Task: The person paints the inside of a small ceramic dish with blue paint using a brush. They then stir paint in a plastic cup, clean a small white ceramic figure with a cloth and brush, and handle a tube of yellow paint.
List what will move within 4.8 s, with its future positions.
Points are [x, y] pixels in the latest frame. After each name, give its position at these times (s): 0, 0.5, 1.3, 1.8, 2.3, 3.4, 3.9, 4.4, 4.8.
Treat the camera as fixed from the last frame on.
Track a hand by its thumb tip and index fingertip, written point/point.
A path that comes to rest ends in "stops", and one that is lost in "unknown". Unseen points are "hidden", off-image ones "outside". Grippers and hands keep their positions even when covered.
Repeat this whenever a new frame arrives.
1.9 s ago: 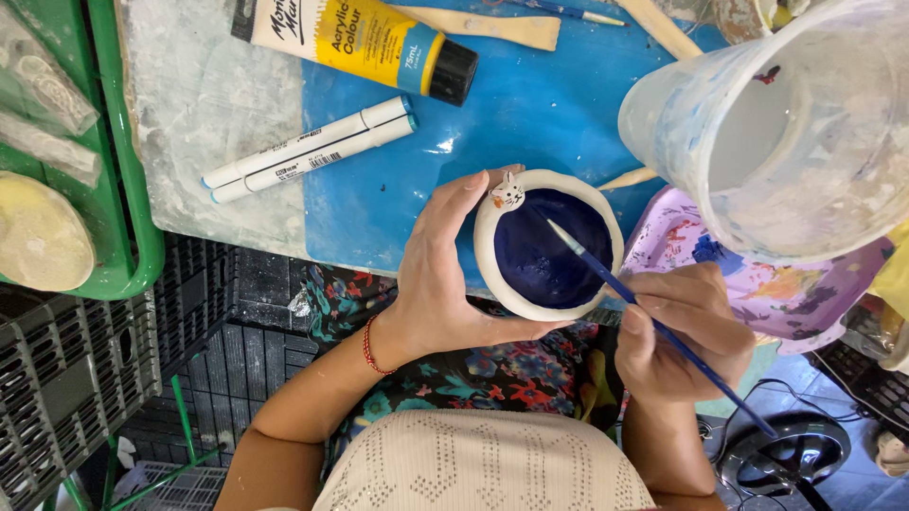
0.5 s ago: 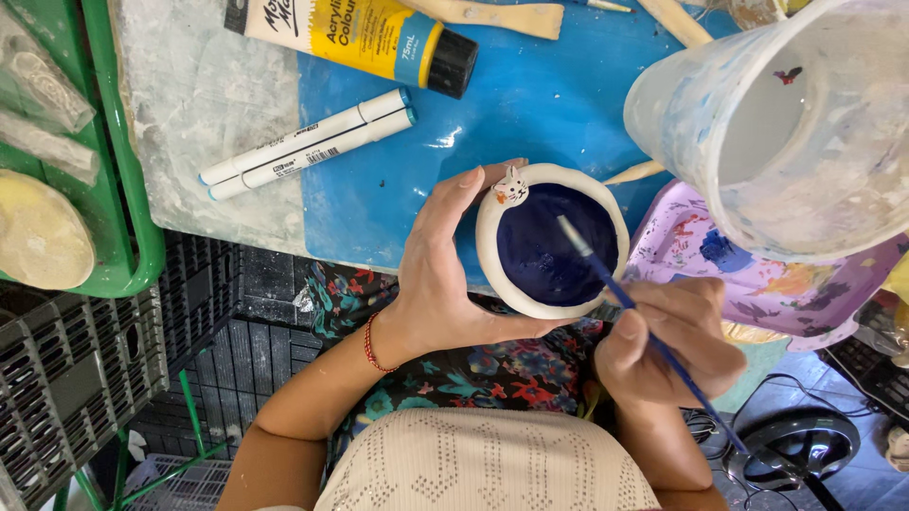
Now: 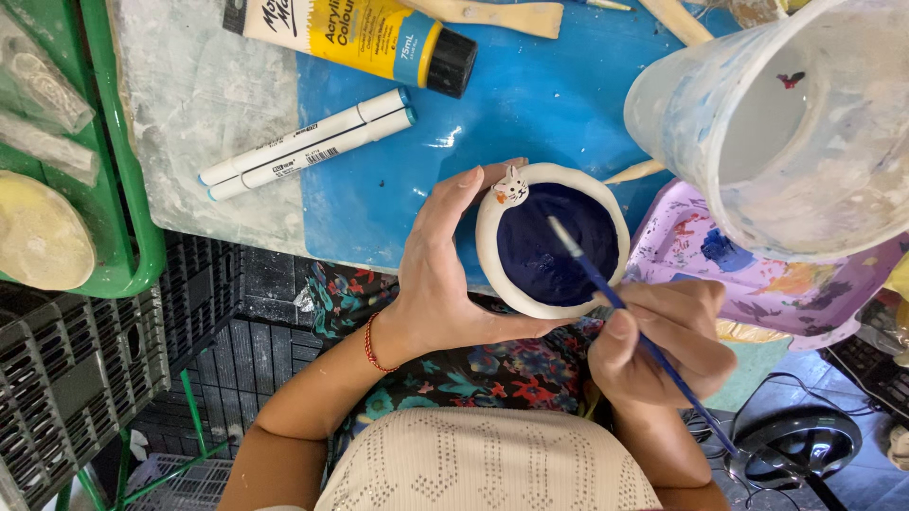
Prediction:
white ceramic dish with blue interior and cat figure: [552, 243] [552, 240] [489, 268] [491, 274] [489, 272] [500, 260] [506, 255] [512, 252] [516, 251]
long blue-handled paintbrush: [641, 336] [658, 342] [674, 333] [648, 318] [637, 320] [667, 325] [648, 340] [643, 351] [799, 374]
left hand: [561, 314]/[472, 171] [559, 316]/[469, 163] [463, 362]/[401, 136] [460, 366]/[401, 136] [457, 365]/[402, 135] [496, 362]/[392, 151] [521, 333]/[416, 199] [524, 322]/[424, 215] [514, 322]/[468, 216]
right hand: [613, 308]/[631, 314] [633, 320]/[666, 317] [647, 315]/[690, 296] [611, 287]/[662, 282] [602, 291]/[660, 283] [685, 318]/[715, 295] [614, 313]/[651, 294] [586, 315]/[617, 304] [795, 363]/[817, 348]

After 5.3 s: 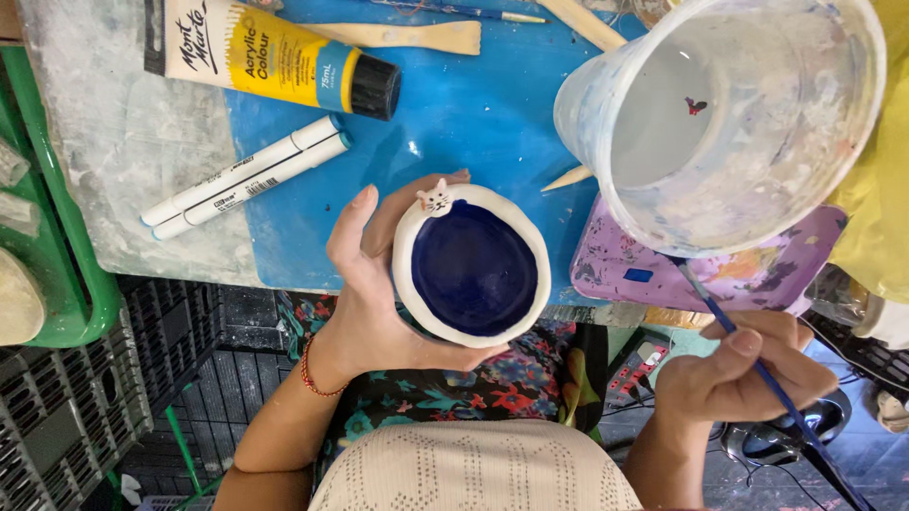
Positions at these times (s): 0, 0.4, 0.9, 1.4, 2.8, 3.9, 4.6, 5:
white ceramic dish with blue interior and cat figure: [472, 265] [488, 270] [487, 275] [485, 274] [483, 273] [492, 266] stops
long blue-handled paintbrush: [761, 372] [761, 363] [642, 322] [623, 315] [610, 321] [549, 350] [541, 347] [540, 348]
left hand: [504, 343]/[375, 186] [501, 371]/[397, 175] [506, 371]/[414, 173] [506, 367]/[411, 170] [507, 372]/[403, 170] [513, 351]/[407, 165] stops
right hand: [746, 332]/[756, 339] [779, 356]/[785, 349] [584, 287]/[631, 275] [563, 276]/[605, 268] [558, 281]/[575, 280] [519, 304]/[542, 304] [508, 300]/[526, 300] [506, 304]/[524, 299]

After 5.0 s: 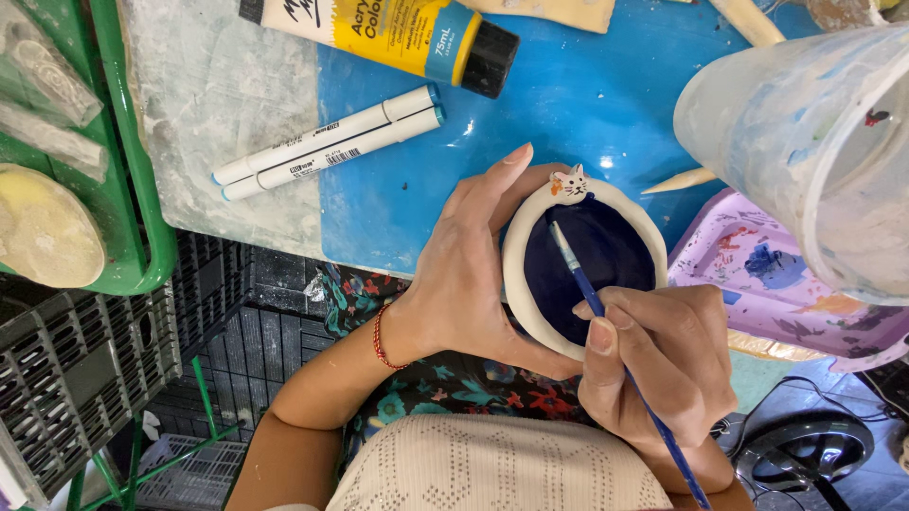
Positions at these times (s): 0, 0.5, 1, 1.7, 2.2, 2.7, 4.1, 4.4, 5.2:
white ceramic dish with blue interior and cat figure: [585, 270] [584, 269] [583, 270] [582, 270] [581, 272] [581, 273] [548, 359] stops
long blue-handled paintbrush: [629, 369] [625, 374] [625, 376] [626, 382] [629, 390] [713, 396] [715, 412] [700, 416] [690, 415]
left hand: [584, 365]/[512, 156] [580, 368]/[513, 153] [583, 369]/[513, 149] [579, 369]/[512, 149] [578, 370]/[512, 149] [578, 383]/[508, 149] [445, 416]/[571, 256] [448, 417]/[570, 253] [460, 418]/[573, 250]
right hand: [591, 315]/[619, 313] [589, 316]/[615, 318] [586, 320]/[615, 323] [580, 330]/[610, 330] [587, 337]/[611, 338] [637, 368]/[637, 359] [660, 365]/[673, 359] [643, 377]/[672, 367] [656, 376]/[697, 381]

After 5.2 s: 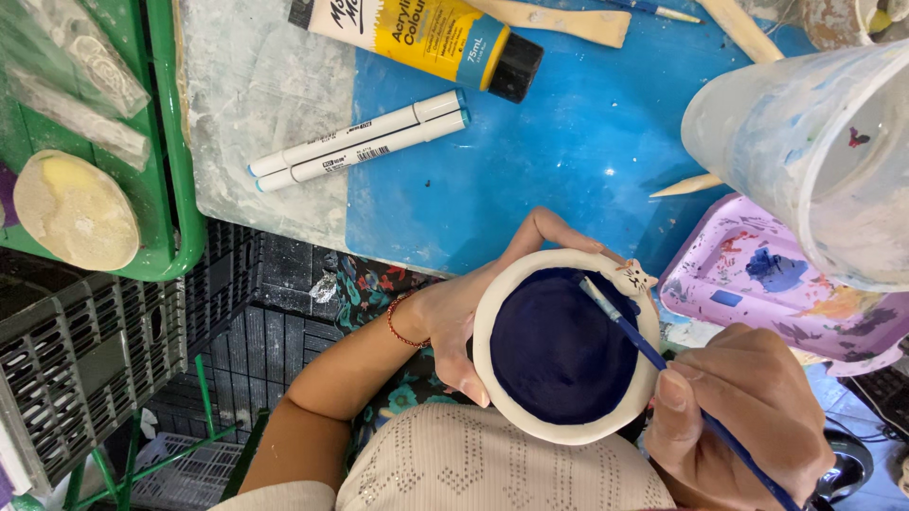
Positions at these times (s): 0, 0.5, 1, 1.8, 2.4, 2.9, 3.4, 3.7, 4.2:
white ceramic dish with blue interior and cat figure: [565, 346] [572, 346] [574, 347] [572, 347] [576, 346] [580, 342] [590, 337] [596, 333] [611, 317]
long blue-handled paintbrush: [693, 403] [756, 433] [739, 388] [725, 402] [718, 407] [700, 407] [698, 410] [698, 417] [675, 409]
left hand: [477, 399]/[584, 249] [489, 407]/[585, 252] [493, 412]/[584, 254] [487, 407]/[583, 253] [492, 407]/[587, 251] [508, 409]/[586, 248] [529, 417]/[583, 247] [540, 414]/[578, 241] [584, 416]/[571, 237]
right hand: [661, 367]/[700, 372] [750, 424]/[761, 404] [696, 353]/[749, 358] [678, 349]/[757, 374] [683, 348]/[740, 369] [679, 352]/[751, 386] [689, 353]/[748, 402] [696, 382]/[724, 418] [680, 362]/[689, 405]

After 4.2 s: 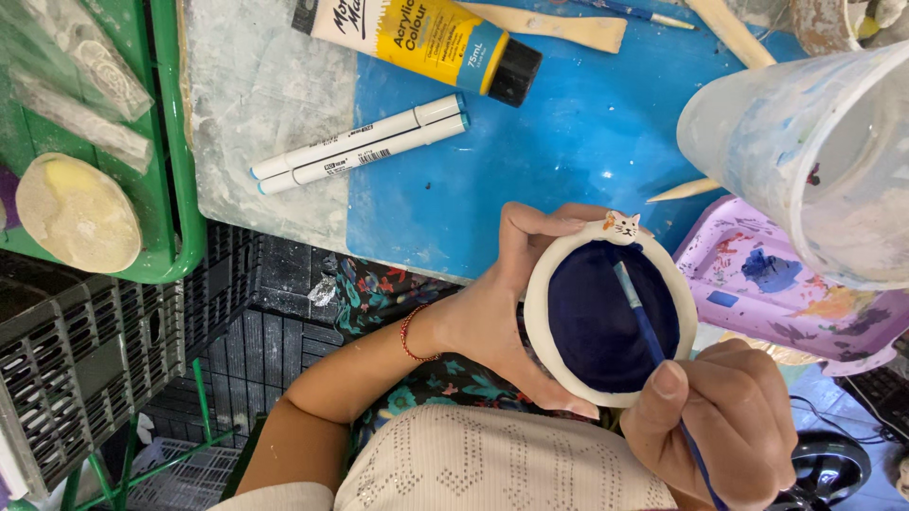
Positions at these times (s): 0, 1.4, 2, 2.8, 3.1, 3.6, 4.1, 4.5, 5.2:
white ceramic dish with blue interior and cat figure: [611, 314] [613, 314] [612, 316] [611, 318] [612, 320] [612, 323] [606, 308] [605, 306] [594, 335]
long blue-handled paintbrush: [675, 405] [643, 393] [648, 395] [664, 406] [663, 409] [681, 425] [887, 357] [889, 391] [751, 392]
left hand: [585, 413]/[571, 235] [589, 411]/[579, 235] [589, 412]/[578, 239] [580, 420]/[578, 239] [580, 418]/[577, 240] [573, 420]/[582, 240] [582, 406]/[578, 233] [580, 404]/[580, 221] [544, 418]/[575, 230]
right hand: [679, 358]/[688, 401] [616, 355]/[649, 378] [619, 362]/[656, 391] [630, 380]/[665, 398] [627, 387]/[666, 402] [635, 418]/[662, 410] outside/[890, 388] [893, 349]/[899, 371] [735, 379]/[762, 370]

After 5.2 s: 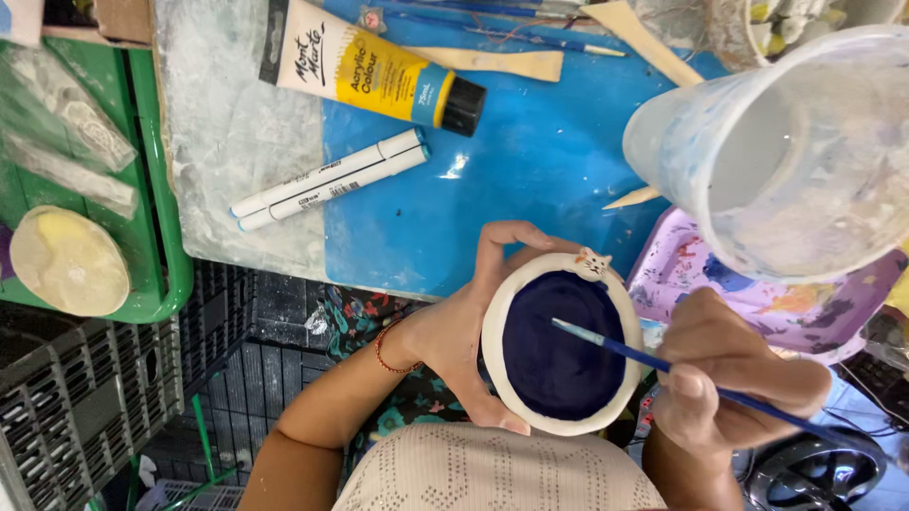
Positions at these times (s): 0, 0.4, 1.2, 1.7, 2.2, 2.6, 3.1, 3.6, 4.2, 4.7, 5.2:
white ceramic dish with blue interior and cat figure: [561, 343] [552, 356] [550, 357] [551, 356] [552, 355] [554, 354] [556, 351] [557, 347] [569, 315] stops
long blue-handled paintbrush: [710, 389] [699, 361] [692, 352] [697, 354] [700, 357] [702, 362] [707, 372] [684, 390] [644, 402] [634, 388] [622, 388]
left hand: [519, 429]/[537, 244] [493, 431]/[545, 253] [485, 429]/[551, 254] [488, 428]/[552, 254] [488, 430]/[551, 250] [492, 431]/[550, 252] [498, 431]/[550, 250] [505, 427]/[544, 246] [573, 409]/[516, 235] stops
right hand: [693, 377]/[721, 367] [665, 347]/[706, 331] [652, 331]/[704, 326] [655, 326]/[712, 325] [665, 321]/[714, 330] [666, 332]/[721, 337] [673, 328]/[721, 345] [666, 357]/[714, 374] [634, 374]/[676, 398] [621, 360]/[662, 379] [600, 364]/[647, 380]

